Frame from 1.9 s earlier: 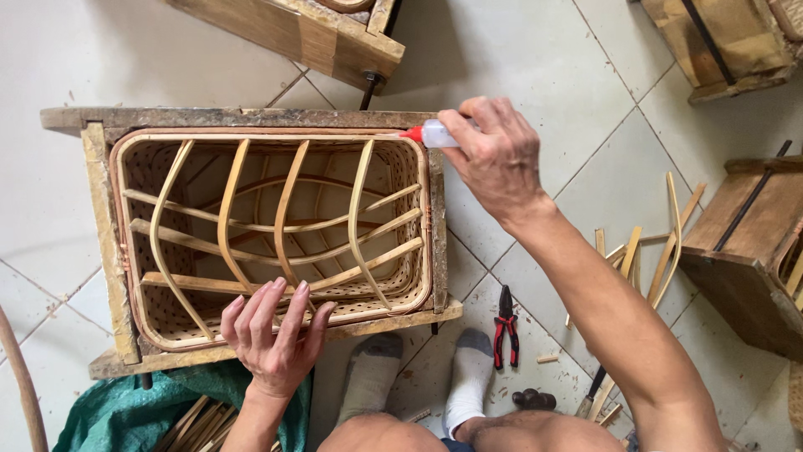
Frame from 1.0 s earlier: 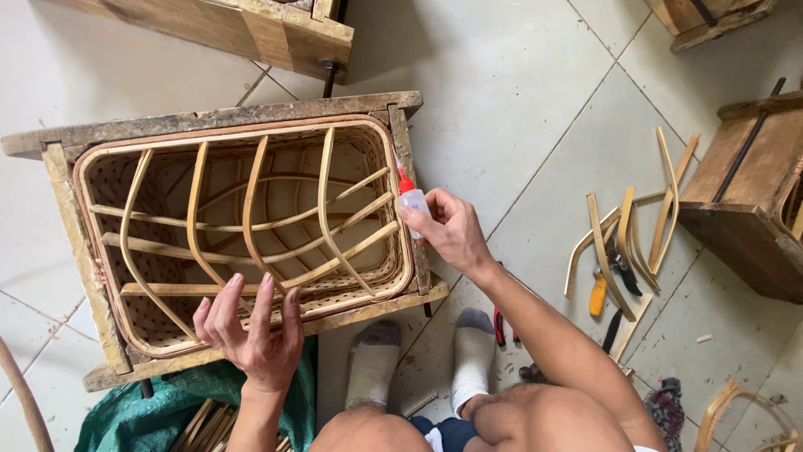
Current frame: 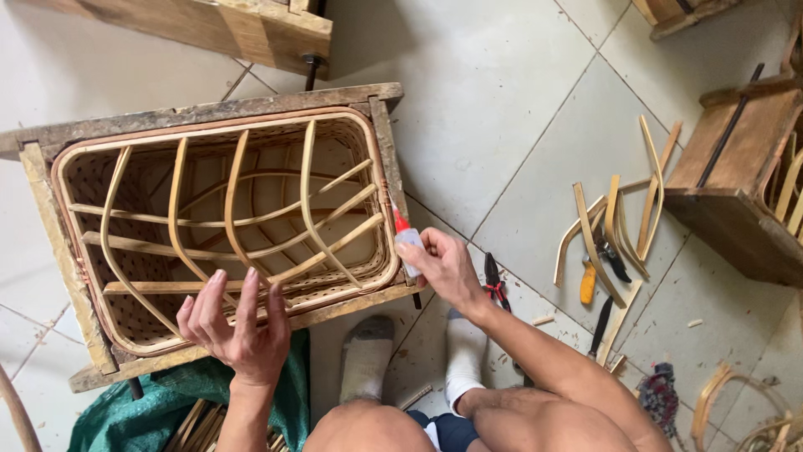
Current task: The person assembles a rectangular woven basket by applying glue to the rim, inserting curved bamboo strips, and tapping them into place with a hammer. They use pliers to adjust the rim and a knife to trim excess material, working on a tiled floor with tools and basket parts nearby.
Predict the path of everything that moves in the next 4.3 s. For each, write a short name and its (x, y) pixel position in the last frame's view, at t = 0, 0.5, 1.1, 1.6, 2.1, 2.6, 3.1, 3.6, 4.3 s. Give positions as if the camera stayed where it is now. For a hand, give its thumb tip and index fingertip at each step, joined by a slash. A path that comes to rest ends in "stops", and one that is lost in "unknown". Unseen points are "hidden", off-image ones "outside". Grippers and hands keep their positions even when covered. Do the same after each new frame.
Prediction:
glue bottle with red cap: (409, 245) (549, 359) (554, 360) (567, 371) stops
woven basket in pale wooden mold: (226, 231) (255, 223) (206, 216) (275, 220) stops
bunch of curved bamboo strips: (621, 216) (621, 216) (621, 216) (621, 216) (621, 216) (641, 236) (632, 208) (625, 219) (586, 247)
left hand: (270, 278)/(247, 266) (405, 204)/(400, 178) (399, 268)/(380, 262) (329, 312)/(368, 296) (283, 306)/(265, 300) (286, 316)/(271, 307) unknown
right hand: (401, 244)/(406, 254) (525, 353)/(541, 346) (539, 361)/(558, 359) (519, 394)/(527, 389) (537, 290)/(588, 261) (568, 233)/(572, 233) (573, 202)/(585, 192) (565, 242)/(597, 224) (543, 254)/(548, 239)

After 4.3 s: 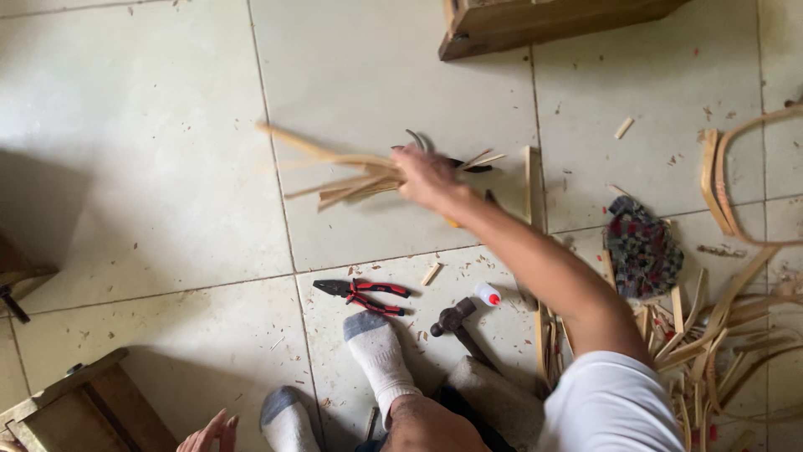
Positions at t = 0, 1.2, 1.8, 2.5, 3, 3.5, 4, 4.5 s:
glue bottle with red cap: (488, 295) (487, 300) (593, 214) (586, 216) stops
bunch of curved bamboo strips: (376, 173) (592, 280) stops
pruning shears with yellow and black handles: (442, 161) (442, 161) (442, 161) (432, 176) (567, 279) (550, 284) stops
woven basket in reddish-brown wooden mold: (552, 23) (552, 23) (552, 23) (552, 23) (552, 23) (552, 23) outside (397, 71)
left hand: (242, 414)/(231, 404) (262, 384)/(254, 363) (264, 384)/(253, 367) (282, 377)/(274, 359) (310, 292)/(323, 292) (353, 284)/(358, 273) (245, 261)/(255, 252) (277, 197)/(255, 142)
right hand: (408, 183)/(401, 165) (476, 315)/(487, 282) (566, 202)/(593, 190) (440, 214)/(449, 210) (573, 315)/(585, 306) (488, 17)/outside (437, 44)/(464, 30) (336, 185)/(352, 170)

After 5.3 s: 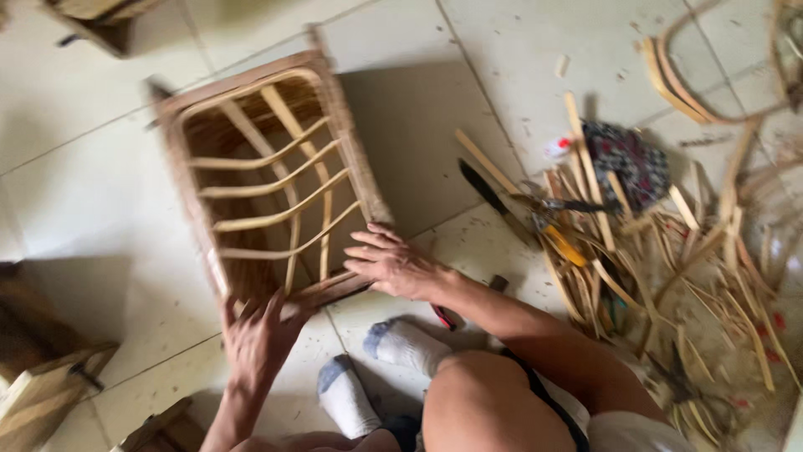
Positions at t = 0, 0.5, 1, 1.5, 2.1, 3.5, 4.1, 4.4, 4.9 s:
red and black pliers: (443, 314) (426, 280) (458, 245) (426, 223) stops
woven basket in reddish-brown wooden mold: (270, 186) (261, 221) (264, 217) (256, 223) (236, 223) (244, 223) (236, 229) (234, 228) (236, 215)
ball-peen hammer: (497, 286) (497, 286) (497, 286) (511, 287) (513, 278) (497, 280) (498, 266) (502, 255) (433, 244)
left hand: (306, 314)/(285, 290) (302, 365)/(307, 334) (303, 360)/(313, 324) (339, 337)/(313, 317) (293, 319)/(261, 297) (333, 305)/(319, 291) (333, 302)/(319, 290) (334, 300)/(323, 287) (334, 332)/(310, 312)
right hand: (371, 289)/(348, 263) (432, 298)/(437, 255) (474, 255)/(487, 233) (525, 303)/(538, 286) (522, 291)/(540, 283) (496, 296)/(518, 289) (500, 278)/(508, 258) (510, 276)/(518, 254) (472, 256)/(470, 240)

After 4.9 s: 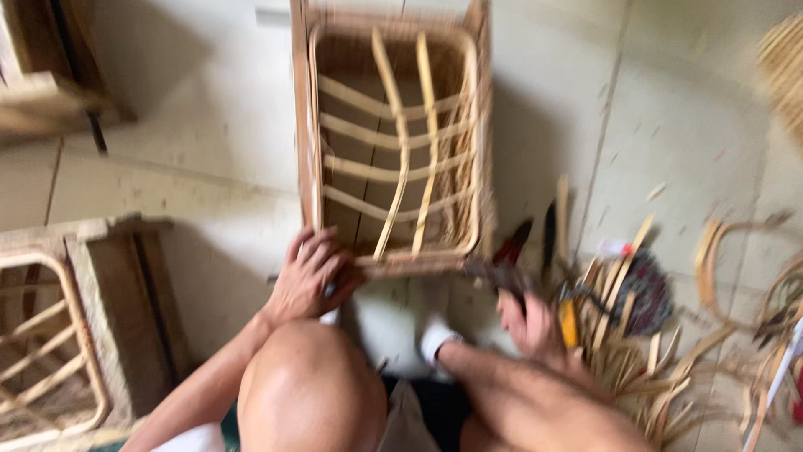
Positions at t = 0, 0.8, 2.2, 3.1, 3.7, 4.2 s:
woven basket in reddish-brown wooden mold: (395, 141) (407, 150) (389, 161) (390, 142) (407, 135) (402, 123)
ball-peen hammer: (498, 276) (420, 264) (472, 273) (507, 226) (321, 265) (327, 176)
left hand: (356, 284)/(352, 254) (330, 253)/(307, 217) (322, 256)/(307, 226) (322, 250)/(304, 215) (344, 288)/(305, 222) (354, 287)/(313, 216)
right hand: (504, 302)/(510, 288) (435, 292)/(432, 270) (486, 297)/(490, 279) (506, 258)/(507, 246) (363, 290)/(339, 252) (361, 206)/(349, 169)

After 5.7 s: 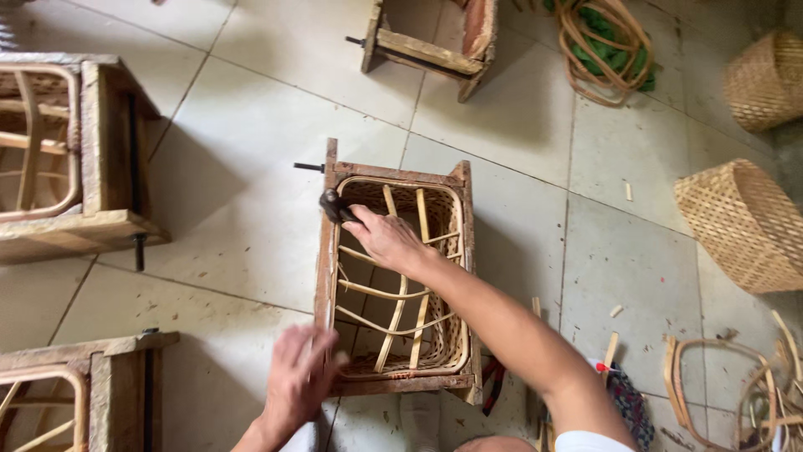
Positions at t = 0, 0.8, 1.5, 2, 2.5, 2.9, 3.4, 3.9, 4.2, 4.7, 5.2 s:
woven basket in reddish-brown wooden mold: (398, 276) (403, 281) (400, 282) (388, 285) (381, 286) (383, 284) (388, 281) (387, 283) (387, 286) (385, 281) (380, 280)
ball-peen hammer: (334, 206) (347, 168) (411, 159) (448, 178) (462, 195) (465, 220) (467, 262) (493, 273) (481, 293) (474, 285) (464, 282)
left hand: (346, 364)/(333, 331) (367, 403)/(365, 370) (366, 414)/(366, 377) (356, 419)/(361, 380) (348, 418)/(354, 383) (343, 415)/(362, 387) (349, 402)/(363, 373) (316, 360)/(298, 329) (320, 356)/(302, 323) (316, 346)/(299, 315) (304, 339)/(290, 311)
right hand: (350, 223)/(353, 220) (373, 196)/(367, 195) (421, 184)/(415, 183) (458, 202)/(453, 203) (471, 215)/(467, 225) (475, 242)/(471, 256) (473, 284)/(463, 279) (468, 309)/(478, 302) (466, 322)/(486, 323) (458, 313)/(480, 314) (453, 310)/(468, 311)

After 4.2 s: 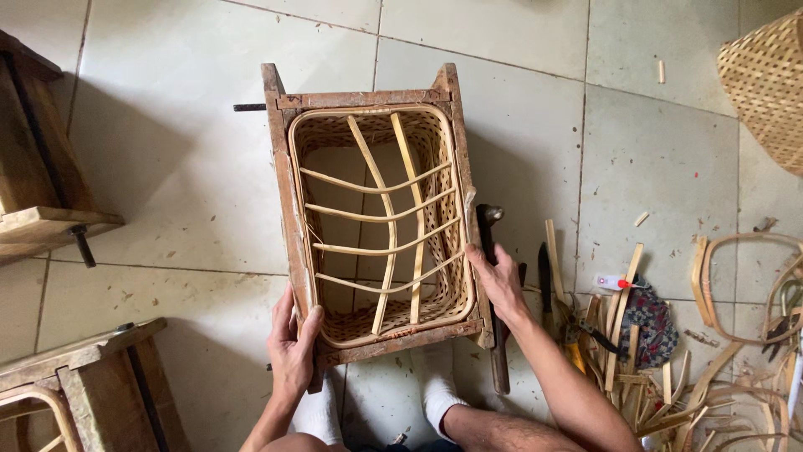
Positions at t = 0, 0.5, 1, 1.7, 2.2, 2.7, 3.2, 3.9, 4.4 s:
ball-peen hammer: (487, 216) (478, 208) (467, 206) (476, 208) (480, 204) (481, 203) (481, 202) (481, 209) (469, 133)
left hand: (316, 313)/(291, 281) (310, 302)/(287, 273) (296, 297)/(277, 269) (304, 298)/(285, 268) (305, 293)/(290, 265) (298, 290)/(291, 264) (297, 288)/(292, 263) (310, 302)/(291, 274) (312, 310)/(289, 277)
right hand: (472, 252)/(495, 246) (462, 243)/(489, 236) (456, 240)/(475, 236) (462, 240)/(487, 233) (465, 236)/(490, 231) (467, 234)/(493, 229) (467, 232)/(491, 228) (465, 241)/(490, 233) (477, 166)/(470, 176)

